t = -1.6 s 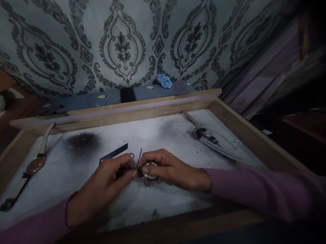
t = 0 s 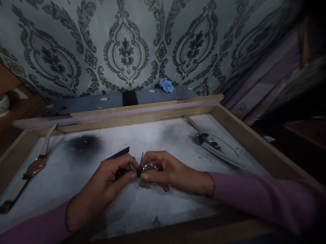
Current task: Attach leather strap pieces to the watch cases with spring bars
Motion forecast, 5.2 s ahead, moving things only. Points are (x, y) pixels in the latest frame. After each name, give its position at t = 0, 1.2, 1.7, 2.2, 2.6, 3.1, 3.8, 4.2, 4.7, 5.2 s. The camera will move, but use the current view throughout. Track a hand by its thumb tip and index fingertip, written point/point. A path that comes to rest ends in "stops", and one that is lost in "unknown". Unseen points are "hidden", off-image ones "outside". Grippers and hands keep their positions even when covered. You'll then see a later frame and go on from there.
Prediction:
round metal watch case: (150, 171) (150, 164) (143, 169) (145, 175) (146, 176) (146, 178) (147, 178) stops
brown leather strap piece with buckle: (131, 172) (127, 165) (124, 164) (128, 173) (131, 176) (131, 177) (132, 179) stops
left hand: (138, 172)/(140, 178) (131, 164)/(132, 164) (128, 165)/(132, 159) (132, 173)/(133, 175) (135, 177)/(134, 181) (134, 176)/(134, 181) (135, 179)/(135, 183) (136, 178)/(136, 183) (138, 180)/(138, 184) (137, 178)/(138, 182)
right hand: (139, 176)/(143, 173) (141, 163)/(142, 166) (136, 173)/(137, 172) (135, 176)/(139, 180) (136, 179)/(139, 183) (138, 185)/(140, 187) (139, 186)/(144, 190) (141, 187)/(144, 189) (143, 188)/(144, 189) (144, 187)/(145, 189)

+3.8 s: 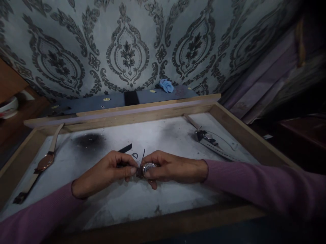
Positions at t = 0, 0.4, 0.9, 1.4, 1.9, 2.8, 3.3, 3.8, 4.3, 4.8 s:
round metal watch case: (149, 171) (150, 171) (150, 173) (150, 173) (150, 171) (148, 169) (147, 165) stops
brown leather strap piece with buckle: (135, 171) (136, 172) (137, 172) (138, 171) (137, 169) (134, 165) (132, 161) stops
left hand: (138, 171)/(138, 175) (139, 171)/(139, 176) (141, 173)/(141, 177) (140, 171)/(141, 175) (139, 169)/(140, 172) (138, 164)/(140, 163) (135, 161)/(140, 159) stops
right hand: (143, 177)/(147, 181) (144, 178)/(147, 180) (146, 179)/(147, 181) (146, 178)/(147, 180) (146, 177)/(146, 179) (145, 180)/(146, 178) (142, 171)/(141, 170) (142, 172)/(142, 170) stops

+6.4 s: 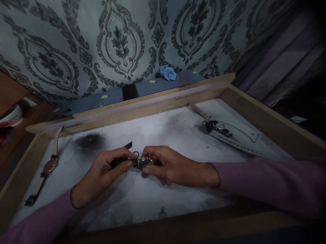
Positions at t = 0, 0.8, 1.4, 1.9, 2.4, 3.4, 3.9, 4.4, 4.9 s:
left hand: (134, 163)/(139, 162) (135, 162)/(140, 161) (134, 161)/(139, 161) (135, 162)/(140, 162) (135, 162)/(141, 164) (136, 162)/(138, 163) (136, 162)/(135, 163) (136, 164)/(138, 168) (138, 166)/(136, 171)

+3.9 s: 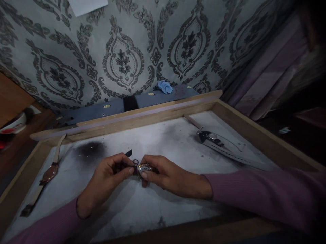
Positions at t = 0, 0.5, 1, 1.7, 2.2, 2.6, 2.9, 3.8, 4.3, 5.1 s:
round metal watch case: (144, 170) (146, 173) (147, 174) (149, 176) (150, 177) (151, 177) (151, 178) (151, 176) (151, 176) (151, 179)
brown leather strap piece with buckle: (131, 170) (132, 173) (132, 176) (133, 178) (133, 179) (130, 181) (130, 181) (134, 180) (135, 179) (136, 184)
small thin metal spring bar tool: hidden hidden hidden hidden hidden (127, 164) (126, 166) (134, 174) (136, 174) (138, 179)
left hand: (136, 169)/(135, 170) (136, 171)/(137, 176) (138, 173)/(136, 178) (140, 175)/(136, 181) (133, 167)/(134, 172) (124, 162)/(125, 163) (122, 163)/(123, 168) (129, 173)/(140, 175) (130, 175)/(139, 178) (126, 179)/(136, 191)
right hand: (140, 174)/(143, 176) (140, 175)/(142, 179) (139, 177)/(142, 180) (138, 181)/(141, 184) (142, 183)/(143, 186) (143, 185)/(145, 187) (142, 185)/(144, 189) (144, 185)/(145, 188) (144, 184)/(144, 187) (144, 187)/(143, 190)

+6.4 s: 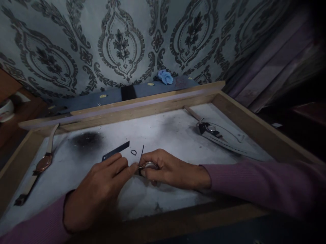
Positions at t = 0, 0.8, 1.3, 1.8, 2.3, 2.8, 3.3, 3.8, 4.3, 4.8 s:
brown leather strap piece with buckle: (138, 172) (138, 171) (138, 173) (137, 173) (129, 172) (133, 171) (131, 170) stops
small thin metal spring bar tool: (139, 167) (139, 168) (139, 168) (137, 169) (123, 158) hidden hidden hidden hidden hidden
left hand: (126, 172)/(143, 167) (126, 171)/(142, 170) (124, 171)/(142, 171) (126, 173)/(132, 185) (122, 157)/(126, 163) (139, 169)/(139, 174) (140, 171)/(134, 179) (140, 171)/(134, 179) (138, 170)/(136, 177) (137, 169)/(135, 176)
right hand: (144, 175)/(142, 179) (143, 173)/(142, 177) (145, 176)/(142, 180) (144, 176)/(141, 182) (143, 176)/(145, 180) (141, 175)/(146, 179) (141, 176)/(144, 181) (141, 176)/(142, 181) (139, 178)/(140, 177) (136, 176)/(139, 177)

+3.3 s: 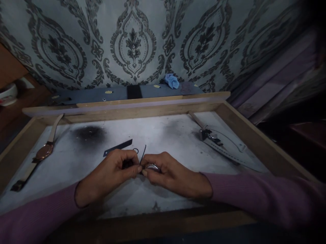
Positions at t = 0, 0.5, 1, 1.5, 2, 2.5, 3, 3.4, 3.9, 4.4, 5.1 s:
left hand: (143, 169)/(136, 176) (142, 169)/(136, 176) (141, 168)/(138, 174) (140, 167)/(138, 173) (139, 166)/(137, 172) (139, 164)/(137, 170) (140, 164)/(138, 170) stops
right hand: (144, 174)/(146, 179) (143, 174)/(144, 179) (142, 176)/(142, 175) (140, 173)/(141, 174) (140, 172)/(141, 175) (144, 162)/(139, 172) (144, 162)/(140, 171) (145, 159)/(143, 163) (146, 159)/(144, 159) (143, 160)/(146, 160) (145, 161)/(146, 160)

